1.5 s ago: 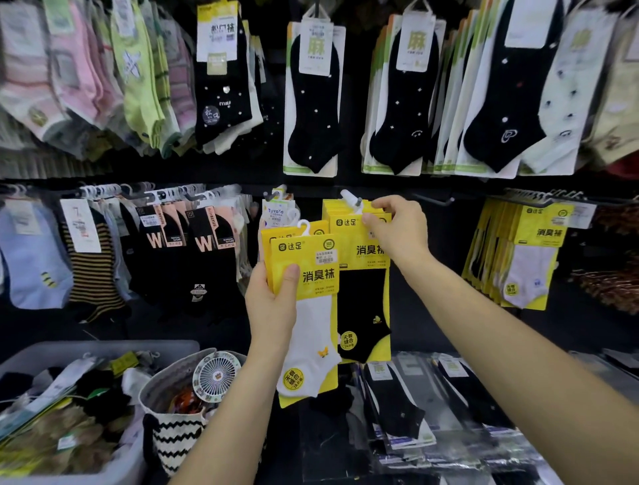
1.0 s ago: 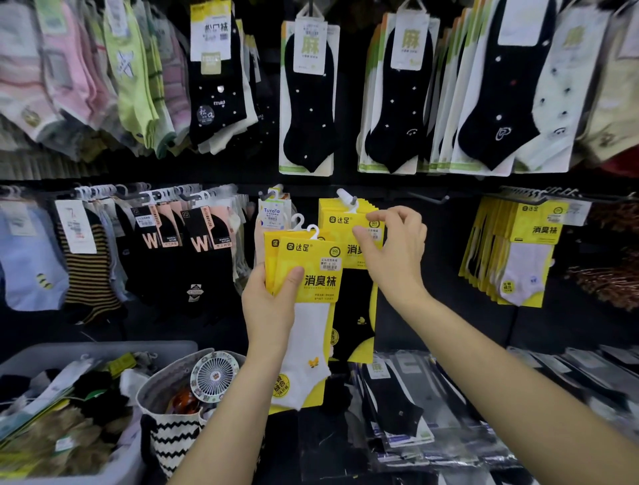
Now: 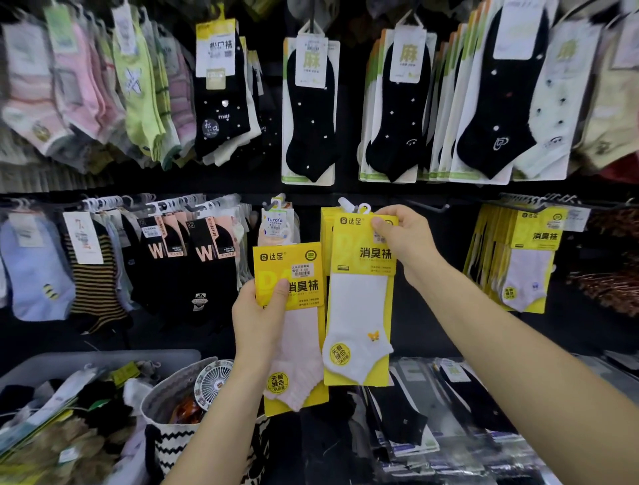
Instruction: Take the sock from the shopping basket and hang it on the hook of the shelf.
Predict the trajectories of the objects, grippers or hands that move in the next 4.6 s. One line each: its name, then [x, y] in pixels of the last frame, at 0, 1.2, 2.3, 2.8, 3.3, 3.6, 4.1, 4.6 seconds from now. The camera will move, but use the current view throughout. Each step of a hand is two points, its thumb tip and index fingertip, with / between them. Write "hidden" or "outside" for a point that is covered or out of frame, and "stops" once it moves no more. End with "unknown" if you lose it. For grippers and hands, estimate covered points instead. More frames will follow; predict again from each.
white butterfly sock pack: [359, 298] [357, 236] hidden hidden hidden hidden hidden hidden
pale pink sock pack: [294, 328] [332, 330] [356, 294] [325, 313] stops
left hand: [282, 277]/[283, 281] [326, 279]/[328, 277] [337, 297]/[320, 272] [342, 314]/[340, 282] [389, 459]/[359, 436] outside outside outside
right hand: [374, 218]/[373, 214] [363, 241]/[366, 246] [367, 242]/[385, 239] [362, 301]/[360, 280] outside outside outside outside

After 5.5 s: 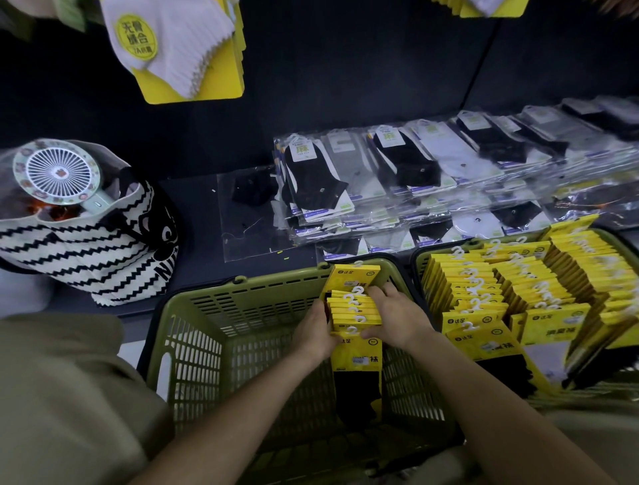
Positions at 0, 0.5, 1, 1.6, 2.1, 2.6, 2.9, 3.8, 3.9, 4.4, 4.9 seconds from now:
black sock pack: [357, 375] [347, 353] [349, 357] [282, 339] [239, 291] [160, 132] outside outside outside outside hidden
grey sock pack: hidden hidden hidden hidden hidden [67, 140] outside outside outside outside outside
left hand: [345, 337]/[331, 307] [332, 326]/[328, 319] [338, 337]/[318, 291] [279, 291]/[254, 259] [244, 211]/[212, 171] outside outside unknown
right hand: [361, 334]/[367, 289] [357, 329]/[364, 286] [353, 334]/[351, 287] [285, 276]/[298, 244] [248, 202]/[293, 178] outside outside outside outside outside outside

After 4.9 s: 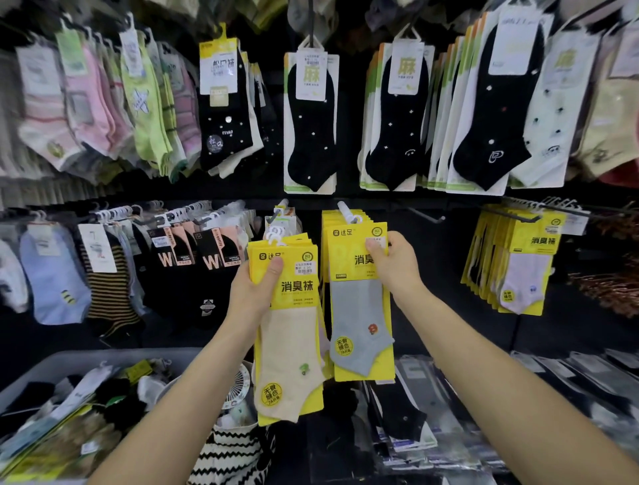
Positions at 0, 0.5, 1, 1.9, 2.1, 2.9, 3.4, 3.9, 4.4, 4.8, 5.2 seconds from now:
grey sock pack: [359, 302] [353, 297] [361, 238] hidden hidden hidden hidden hidden hidden hidden hidden
cream sock pack: [288, 332] [298, 337] [337, 337] [352, 317] [347, 302] [369, 242] hidden hidden hidden hidden hidden
pink sock pack: hidden hidden hidden [301, 340] [283, 339] [328, 340] [369, 313] [357, 299] [353, 294] [364, 237] hidden
cream sock pack: hidden hidden hidden hidden hidden hidden [305, 336] [280, 336] [297, 331] [321, 335] [341, 329]
left hand: [277, 255]/[273, 256] [289, 257]/[287, 257] [323, 262]/[319, 253] [297, 274]/[297, 271] [274, 275]/[272, 273] [320, 267]/[320, 261] [282, 264]/[286, 267] [257, 264]/[263, 269] [276, 257]/[280, 259] [304, 262]/[311, 260] [321, 279]/[311, 264]
right hand: [370, 236]/[372, 244] [367, 246]/[382, 249] [339, 264]/[353, 265] [374, 219]/[370, 224] [361, 212]/[357, 217] [331, 274]/[357, 279] [381, 249]/[382, 249] [365, 246]/[369, 248] [360, 243]/[370, 248] [323, 263]/[342, 262] [356, 250]/[365, 248]

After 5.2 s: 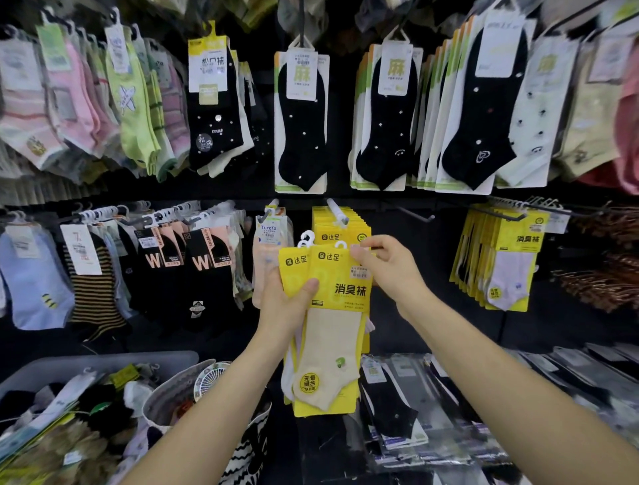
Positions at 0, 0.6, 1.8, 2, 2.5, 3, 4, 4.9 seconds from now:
cream sock pack: [333, 328] [347, 300] [344, 236] hidden hidden hidden hidden hidden
lavender sock pack: [292, 270] [285, 331] [342, 335] [347, 319] [347, 293] [359, 238] hidden hidden
white butterfly sock pack: hidden hidden [300, 348] [305, 338] [279, 334] [337, 329] [361, 297] [325, 300]
white butterfly sock pack: hidden hidden hidden hidden hidden [299, 342] [321, 334] [364, 300]
left hand: [314, 279]/[304, 263] [269, 277]/[270, 270] [325, 282]/[315, 270] [316, 276]/[319, 268] [262, 279]/[261, 271] [309, 273]/[313, 267] [308, 276]/[316, 275] [318, 262]/[304, 249]
right hand: [349, 249]/[357, 247] [360, 212]/[352, 220] [353, 246]/[353, 246] [358, 230]/[357, 234] [352, 221]/[350, 226] [355, 252]/[354, 258] [366, 239]/[376, 241] [371, 237]/[369, 240]

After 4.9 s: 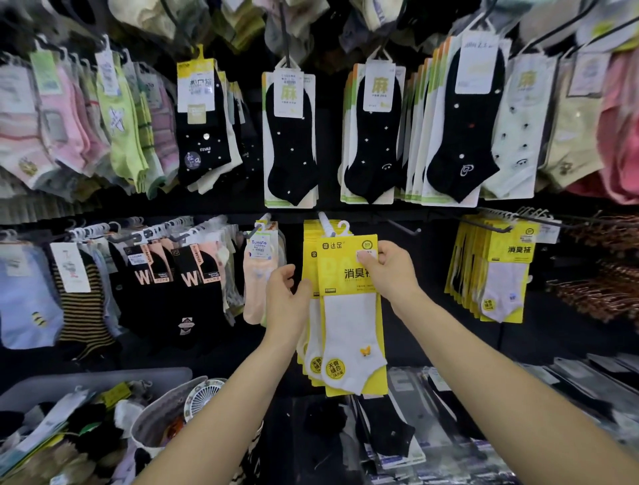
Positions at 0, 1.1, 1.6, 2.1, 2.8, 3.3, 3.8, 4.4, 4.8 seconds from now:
white butterfly sock pack: [351, 315] [341, 319] [341, 327] [342, 327] [335, 319] stops
left hand: [305, 276]/[292, 264] [309, 266]/[297, 254] [321, 260]/[304, 249] [322, 263]/[308, 248] [298, 271]/[333, 276] [293, 282]/[313, 280] [294, 224]/[331, 233] [314, 254]/[325, 252] [292, 376]/[287, 374]
right hand: [358, 251]/[357, 254] [345, 254]/[345, 259] [354, 258]/[353, 262] [345, 261]/[346, 265] [364, 266]/[333, 276] [372, 276]/[348, 282] [363, 223]/[337, 234] [365, 247]/[340, 258] [404, 378]/[399, 372]

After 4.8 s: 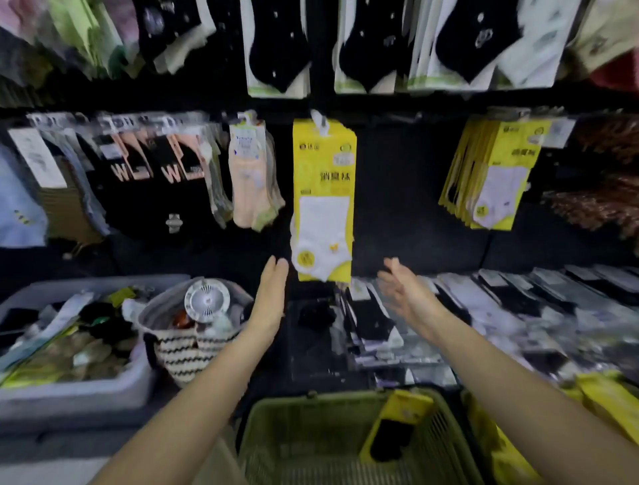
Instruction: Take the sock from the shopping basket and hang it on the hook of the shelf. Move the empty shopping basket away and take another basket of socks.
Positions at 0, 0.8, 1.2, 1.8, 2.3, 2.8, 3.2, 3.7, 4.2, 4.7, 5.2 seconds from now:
plain black sock pack: [395, 427] [405, 428] [398, 419] [369, 331] [338, 221] [326, 222] [327, 216] [329, 217] [322, 230] stops
left hand: [282, 267]/[278, 268] [369, 421]/[354, 407] [372, 402]/[359, 389] [350, 287]/[346, 277] [314, 172]/[298, 155] [301, 187]/[293, 168] [317, 197]/[318, 169] [319, 188]/[312, 151] [319, 293]/[288, 273] [462, 465]/[441, 436] outside/[485, 462]
right hand: [390, 270]/[386, 268] [430, 409]/[423, 391] [403, 385]/[403, 389] [381, 293]/[382, 293] [358, 161]/[354, 164] [346, 162]/[350, 169] [334, 171]/[341, 154] [340, 165]/[353, 138] [379, 307]/[389, 277] [514, 471]/[511, 456] outside

